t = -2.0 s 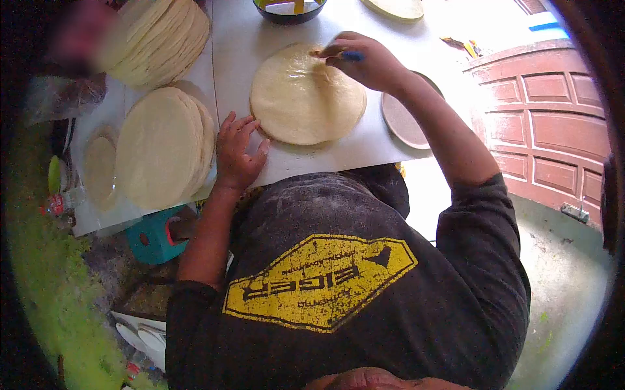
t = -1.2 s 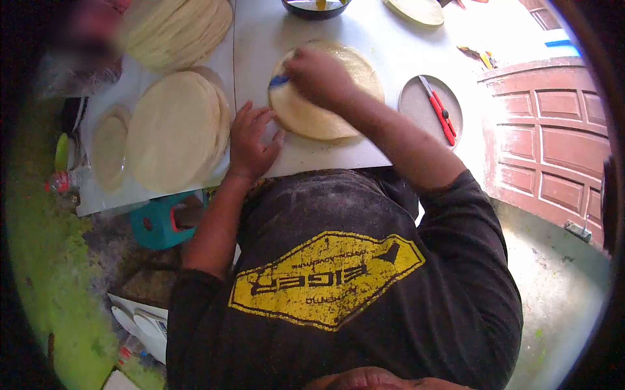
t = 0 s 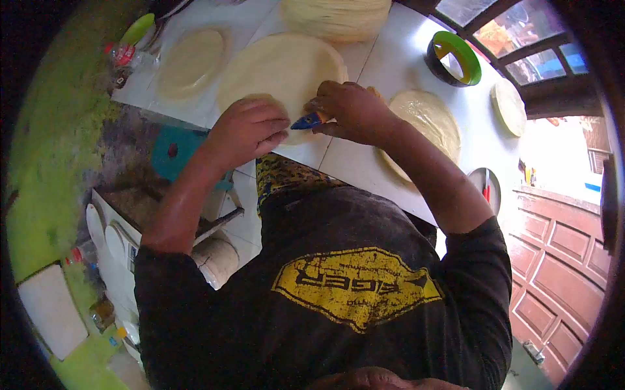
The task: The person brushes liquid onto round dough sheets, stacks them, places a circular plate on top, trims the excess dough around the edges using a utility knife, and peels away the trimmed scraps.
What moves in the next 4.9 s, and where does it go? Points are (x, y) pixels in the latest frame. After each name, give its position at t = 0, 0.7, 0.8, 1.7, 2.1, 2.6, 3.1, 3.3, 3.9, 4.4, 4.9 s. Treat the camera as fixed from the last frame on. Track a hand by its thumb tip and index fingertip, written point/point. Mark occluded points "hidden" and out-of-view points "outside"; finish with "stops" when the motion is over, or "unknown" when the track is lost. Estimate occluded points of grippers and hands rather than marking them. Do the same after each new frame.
pastry brush with blue-tipped handle: (334, 111) (304, 94) (303, 90) hidden hidden (454, 182) (452, 191) (449, 194) (453, 187) (468, 165) (502, 103)
round dough sheet: (280, 86) (276, 75) (276, 72) (413, 77) (459, 89) (432, 135) (429, 140) (427, 140) (427, 141) (421, 138) (421, 138)
left hand: (280, 146)/(284, 126) (258, 115)/(264, 99) (252, 112)/(257, 96) unknown
right hand: (321, 125)/(315, 109) (299, 103)/(300, 94) (298, 98)/(299, 89) unknown

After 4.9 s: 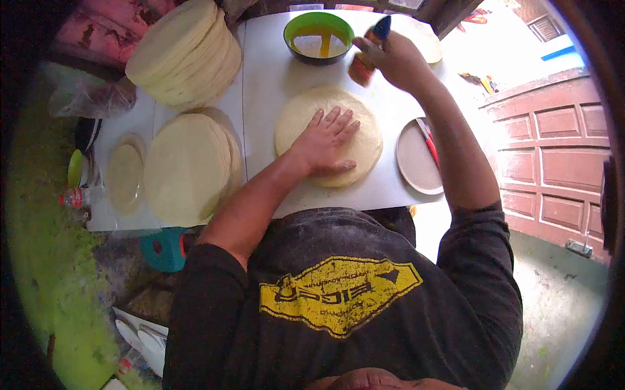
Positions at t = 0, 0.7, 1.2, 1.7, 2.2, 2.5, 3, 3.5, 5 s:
pastry brush with blue-tipped handle: (371, 51) (336, 19) (330, 25) (324, 28) (332, 26) (339, 79) (300, 130) (367, 120) (346, 41)
left hand: (353, 164)/(358, 122) (304, 189)/(306, 163) (296, 188)/(296, 168) unknown
right hand: (357, 39)/(369, 63) (330, 12)/(336, 16) (326, 13)/(333, 20) (316, 6)/(325, 18) (326, 1)/(336, 9) (329, 76)/(333, 72) (304, 125)/(306, 114) (348, 124)/(353, 121) (203, 190)/(202, 179)

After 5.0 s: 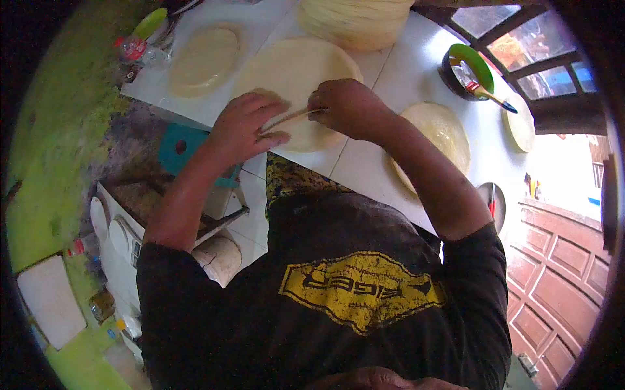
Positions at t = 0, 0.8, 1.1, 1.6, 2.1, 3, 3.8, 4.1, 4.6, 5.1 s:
round dough sheet: (296, 88) (402, 82) (445, 87) (434, 138) (432, 147) stops

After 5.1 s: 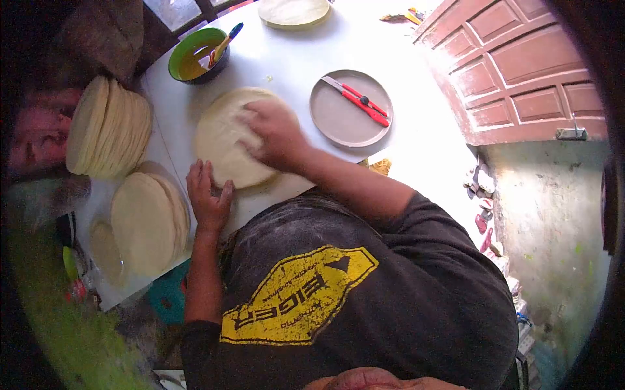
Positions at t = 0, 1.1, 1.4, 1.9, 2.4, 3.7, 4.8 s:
round gray plate: (352, 108) (337, 85) (287, 133) (243, 135) stops
red utility knife: (358, 100) (385, 54) (359, 85) (288, 103) (277, 99) (301, 108) (210, 175)
left hand: (230, 184)/(209, 164) (255, 180)/(250, 162) (219, 150)/(252, 137) (231, 158)/(207, 143) (246, 171)/(216, 145) (252, 160)/(250, 130) (297, 161)/(278, 138)
right hand: (250, 142)/(245, 116) (379, 64)/(377, 58) (331, 86)/(332, 76) (278, 106)/(277, 99) (278, 109)/(282, 104) (287, 105)/(291, 97) (216, 159)/(213, 163)

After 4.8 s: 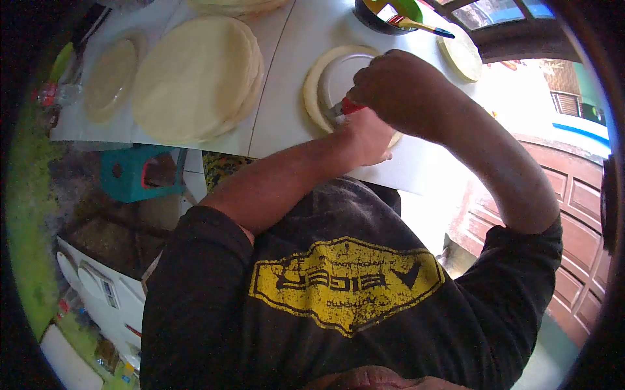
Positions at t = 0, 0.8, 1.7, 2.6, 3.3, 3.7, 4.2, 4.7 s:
red utility knife: (352, 104) hidden (349, 50) hidden (412, 151) (407, 161) (412, 161) (385, 147)
left hand: (389, 156)/(387, 126) (388, 156)/(386, 136) (376, 150)/(388, 112) (372, 147)/(384, 109) (374, 120)/(392, 112) (390, 111)/(404, 104) (406, 110)/(416, 109) (400, 113)/(415, 103)
right hand: (376, 102)/(363, 98) (325, 122)/(323, 109) (357, 44)/(356, 38) (412, 75)/(390, 61) (411, 167)/(413, 143) (402, 154)/(401, 146) (412, 150)/(407, 149) (393, 128)/(385, 130)

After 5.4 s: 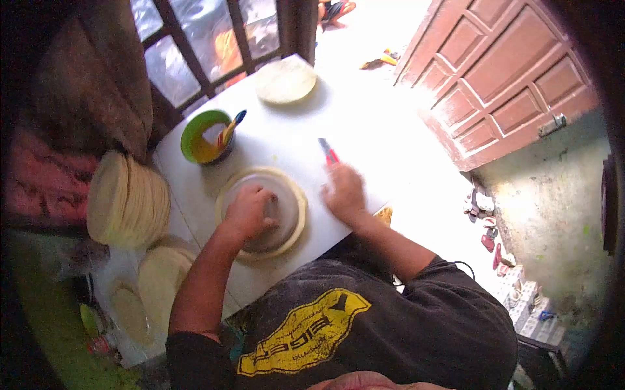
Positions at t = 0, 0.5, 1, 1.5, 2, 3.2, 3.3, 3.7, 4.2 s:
ring of dough scraps: (262, 214) (262, 214) (262, 219) (262, 219) (258, 227) (258, 218) (258, 217) (264, 226) (365, 214)
left hand: (273, 226)/(271, 201) (271, 229)/(270, 203) (269, 225)/(268, 200) (273, 236)/(270, 213) (260, 265)/(256, 260) (229, 238)/(221, 232) (227, 237)/(219, 231) (255, 203)/(241, 188) (263, 225)/(246, 201)
right hand: (326, 190)/(328, 168) (288, 196)/(293, 188) (284, 189)/(290, 182) (287, 188)/(290, 179) (291, 256)/(285, 250) (270, 240)/(267, 235) (270, 239)/(267, 235) (265, 228)/(261, 219) (371, 191)/(354, 165)

